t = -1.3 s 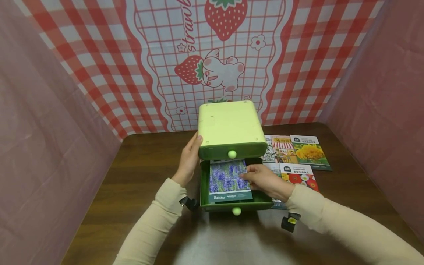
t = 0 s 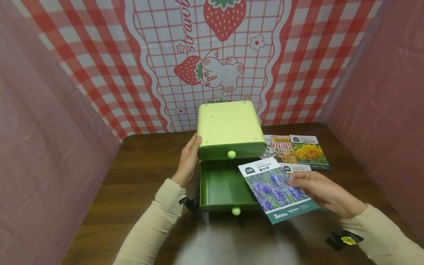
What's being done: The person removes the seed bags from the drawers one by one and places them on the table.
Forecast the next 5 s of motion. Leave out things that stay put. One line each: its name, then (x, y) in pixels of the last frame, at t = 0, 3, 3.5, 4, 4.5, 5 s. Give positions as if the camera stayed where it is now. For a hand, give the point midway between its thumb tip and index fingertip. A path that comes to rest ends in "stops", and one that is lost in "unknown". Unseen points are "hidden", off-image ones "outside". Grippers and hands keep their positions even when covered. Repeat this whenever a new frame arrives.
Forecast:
lavender seed packet: (277, 190) (325, 180) stops
right hand: (287, 182) (338, 180) (340, 183) (341, 183) (341, 171) (318, 155)

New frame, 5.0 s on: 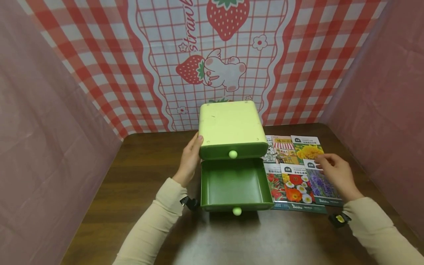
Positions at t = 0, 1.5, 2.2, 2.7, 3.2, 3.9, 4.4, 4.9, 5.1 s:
green drawer with round knob: (235, 188) (235, 188) (235, 188) (236, 188) (236, 187) (236, 181) (235, 175) (233, 170) (233, 167)
right hand: (320, 156) (245, 204) (239, 224) (239, 218) (239, 214) (238, 201) (236, 189) (234, 177) (234, 173)

